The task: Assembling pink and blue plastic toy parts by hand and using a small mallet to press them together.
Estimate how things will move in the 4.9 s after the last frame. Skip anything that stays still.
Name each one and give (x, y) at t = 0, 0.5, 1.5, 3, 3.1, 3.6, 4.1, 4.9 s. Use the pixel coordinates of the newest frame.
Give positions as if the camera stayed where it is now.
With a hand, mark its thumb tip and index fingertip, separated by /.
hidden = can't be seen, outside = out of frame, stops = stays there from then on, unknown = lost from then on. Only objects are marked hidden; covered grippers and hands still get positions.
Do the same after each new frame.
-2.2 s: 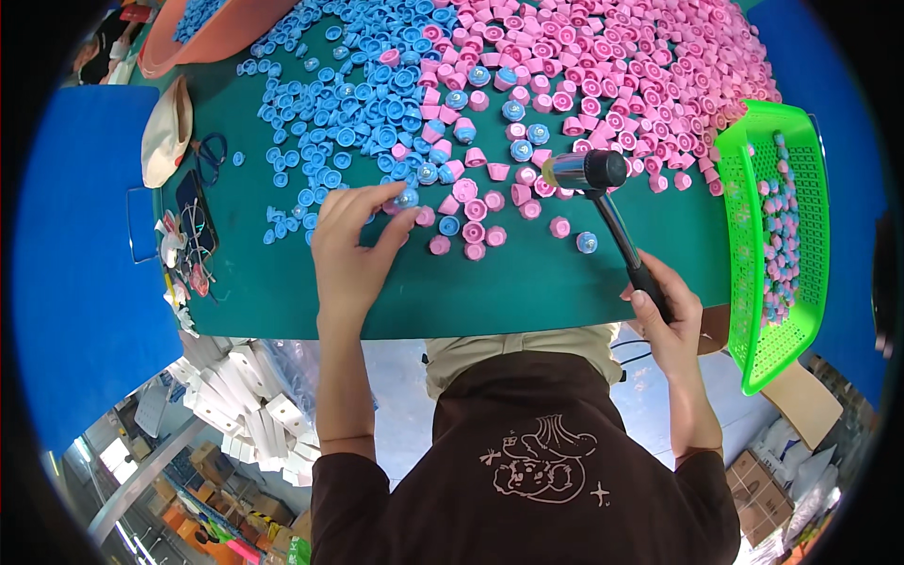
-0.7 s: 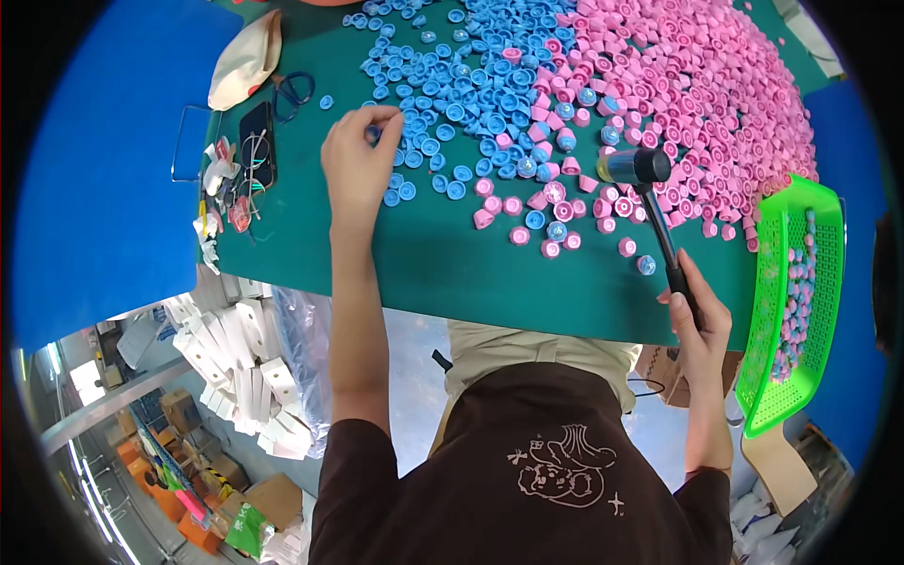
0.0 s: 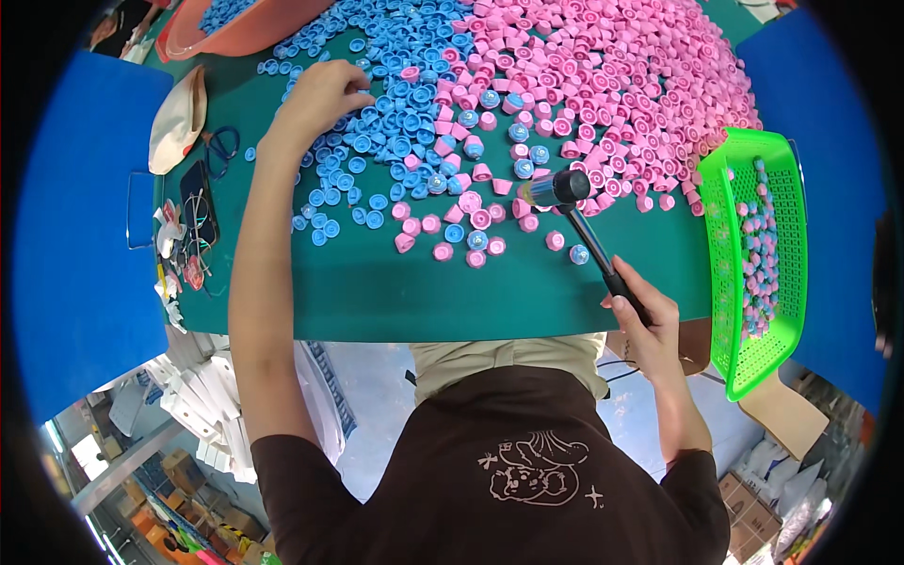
small black-handled mallet: (583, 229) (597, 226) (592, 226) (548, 237) (536, 243) (644, 266) (640, 237) (640, 237)
blue plastic cap: hidden hidden (488, 217) (495, 210) (495, 210) (495, 210) (522, 194) hidden
left hand: (366, 99)/(363, 87) (411, 219)/(408, 211) (488, 229)/(486, 204) (433, 237)/(418, 214) (427, 243)/(412, 223) (494, 233)/(490, 205) (508, 214)/(508, 192) (425, 140)/(441, 130)
right hand: (611, 300)/(615, 257) (616, 299)/(621, 256) (614, 299)/(617, 259) (602, 301)/(602, 257) (594, 302)/(583, 262) (672, 314)/(683, 287) (567, 266)/(568, 240) (530, 143)/(539, 123)

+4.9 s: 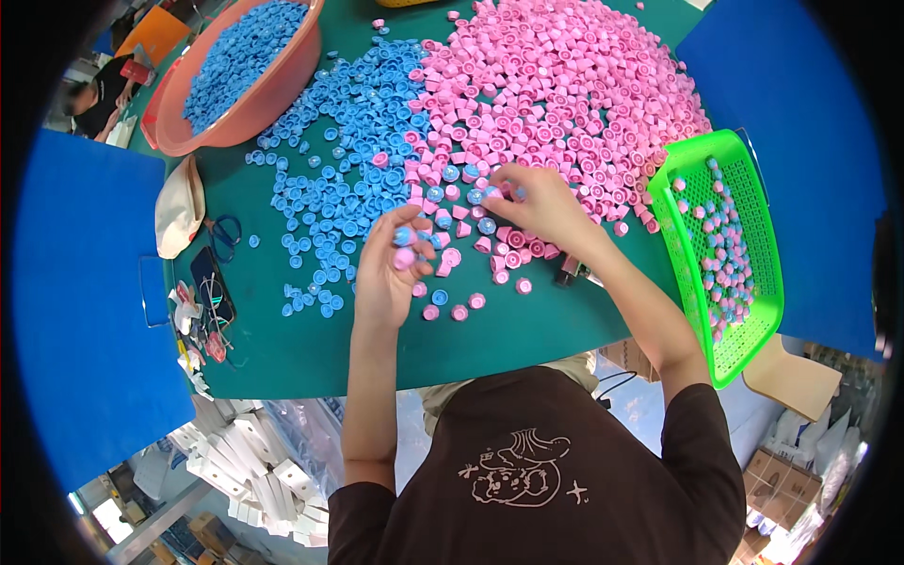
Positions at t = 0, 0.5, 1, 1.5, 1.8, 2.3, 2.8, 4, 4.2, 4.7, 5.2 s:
blue plastic cap: hidden hidden hidden hidden hidden hidden hidden hidden (741, 271) (551, 322) (541, 274)
handful of assembled pink and blue toys: (410, 246) hidden hidden hidden (424, 181) (449, 194) (657, 188) hidden hidden hidden hidden
handful of assembled pink and blue toys: (501, 192) (476, 173) (477, 168) (477, 162) (478, 159) (479, 165) (713, 239) hidden hidden hidden hidden
pink plastic cup: hidden hidden hidden hidden hidden hidden hidden hidden hidden (477, 303) (486, 278)
left hand: (401, 226)/(413, 213) (453, 195)/(447, 182) (439, 192)/(437, 176) (411, 169)/(408, 165) (416, 149)/(441, 152) (449, 155)/(456, 155) (652, 158)/(661, 168) (776, 269)/(764, 276) (730, 278)/(726, 269) (549, 326)/(559, 308) (492, 291)/(487, 266)
right hand: (490, 205)/(496, 183) (472, 180)/(480, 169) (456, 192)/(454, 182) (426, 187)/(433, 173) (453, 171)/(452, 160) (460, 178)/(465, 162) (707, 229)/(712, 218) (760, 278)/(775, 266) (720, 280)/(739, 260) (552, 332)/(555, 307) (549, 284)/(548, 259)

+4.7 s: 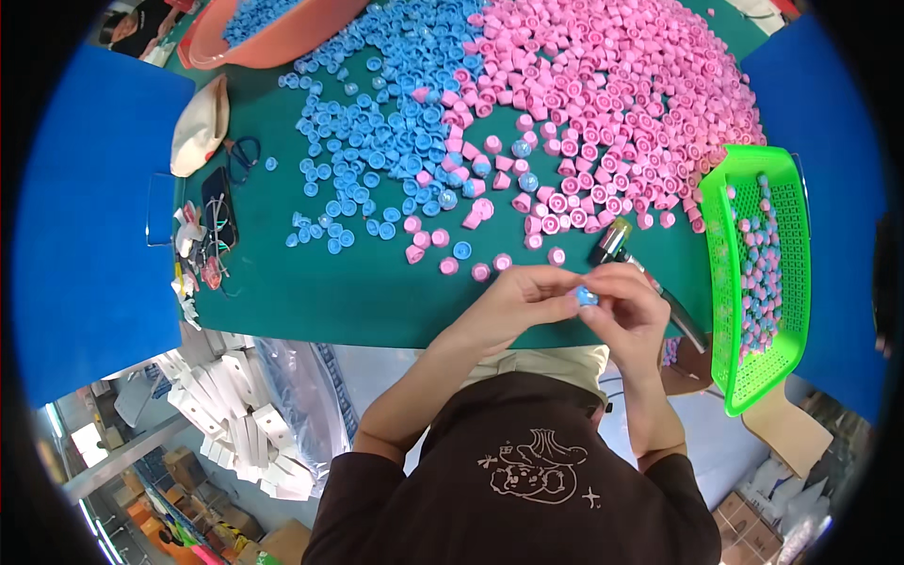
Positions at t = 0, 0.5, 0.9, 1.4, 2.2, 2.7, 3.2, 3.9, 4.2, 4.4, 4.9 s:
small black-handled mallet: (647, 278) (647, 278) (647, 278) (647, 278) (600, 273) (568, 260) (647, 278) (614, 248) stops
blue plastic cap: (585, 295) (581, 239) (528, 240) (514, 242) stops
handful of assembled pink and blue toys: hidden hidden hidden hidden hidden hidden hidden (463, 183) (417, 175) (436, 170) (436, 144)
handful of assembled pink and blue toys: hidden hidden hidden hidden hidden hidden hidden (520, 167) (516, 153) (538, 147) (538, 124)
pink plastic cup: (501, 261) (515, 237) (511, 237) hidden hidden hidden hidden hidden hidden hidden hidden
left hand: (577, 303)/(590, 286) (519, 255)/(518, 226) (513, 256)/(510, 228) (475, 264)/(471, 237) (499, 278)/(497, 263) (455, 240)/(447, 224) (475, 193)/(466, 167) (462, 190)/(464, 174) (418, 153)/(438, 147) (463, 166)/(454, 152) (453, 149)/(448, 136)
right hand: (579, 311)/(589, 282) (583, 258)/(588, 230) (535, 258)/(535, 237) (531, 255)/(534, 231) (633, 327)/(637, 290) (611, 311)/(602, 272) (665, 318)/(674, 291) (521, 187)/(506, 144) (516, 186)/(510, 149) (529, 166)/(522, 137) (526, 111)/(518, 112)

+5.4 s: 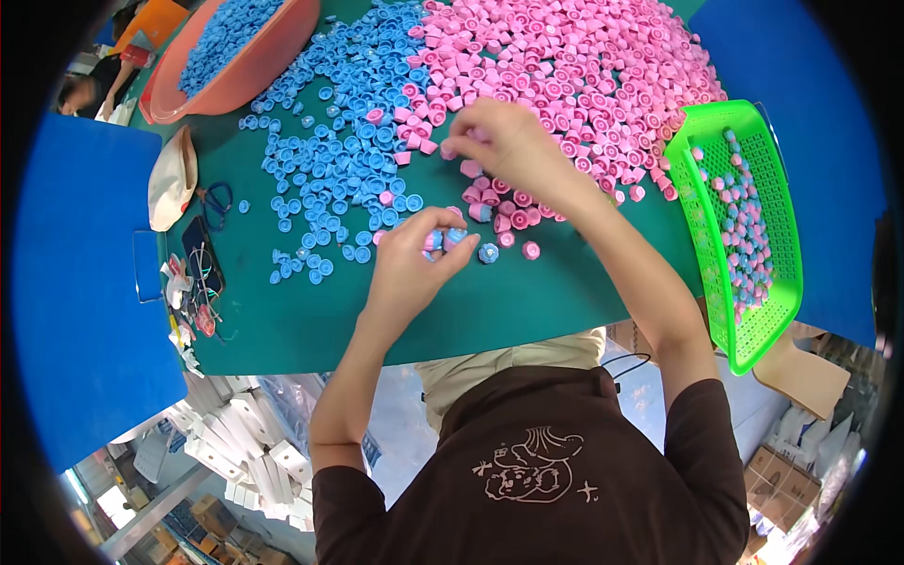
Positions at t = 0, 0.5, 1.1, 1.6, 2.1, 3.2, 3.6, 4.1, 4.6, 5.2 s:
small black-handled mallet: (631, 251) (631, 251) (631, 251) (631, 251) (631, 251) (631, 251) (631, 251) (628, 244) (637, 239) (573, 239)
handful of assembled pink and blue toys: (444, 242) (451, 261) (363, 256) (381, 218) hidden hidden hidden hidden hidden hidden
handful of assembled pink and blue toys: (473, 137) (488, 148) (508, 164) (460, 157) hidden hidden hidden hidden hidden hidden
pink plastic cup: hidden hidden hidden hidden hidden (410, 264) (395, 273) stops
left hand: (466, 238)/(460, 225) (469, 259)/(467, 250) (331, 229)/(361, 208) (354, 206)/(370, 187) (774, 195)/(770, 191) (392, 280)/(384, 265) (396, 290)/(395, 276) (370, 264)/(364, 253) (363, 313)/(356, 313) (366, 314)/(351, 303)
right hand: (452, 151)/(459, 143) (471, 222)/(481, 208) (487, 149)/(476, 161) (466, 176)/(480, 161) (777, 243)/(787, 230) (458, 272)/(440, 260) (464, 188)/(462, 178) (632, 276)/(634, 260) (662, 277)/(667, 263) (597, 292)/(584, 264)

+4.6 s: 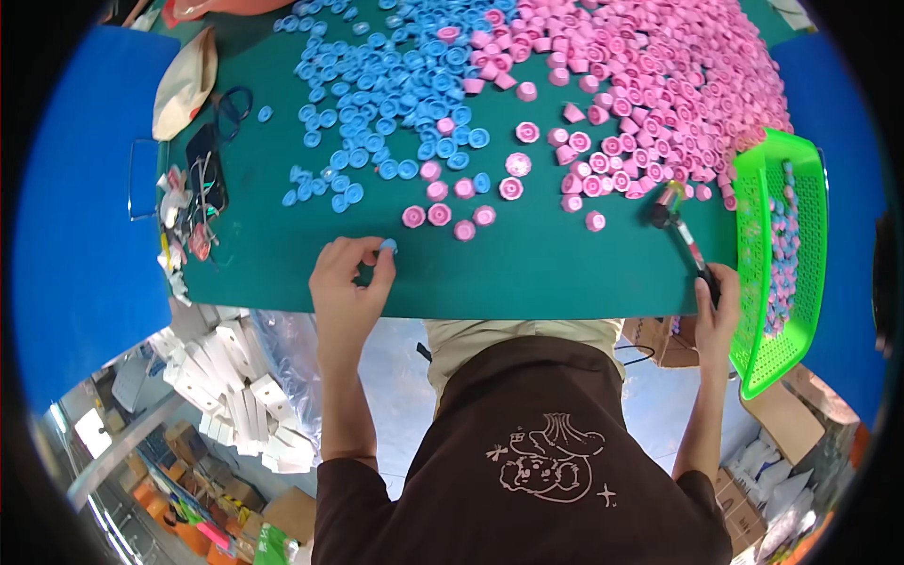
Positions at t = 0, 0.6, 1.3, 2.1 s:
small black-handled mallet: (686, 237) (639, 221) (504, 233) (587, 177)
blue plastic cap: (387, 247) (386, 242) (418, 215) (418, 215)
left hand: (390, 253)/(381, 252) (391, 254)/(376, 238) (421, 233)/(398, 208) (337, 167)/(318, 164)
right hand: (703, 283)/(710, 270) (655, 283)/(642, 249) (557, 284)/(540, 236) (619, 255)/(610, 215)

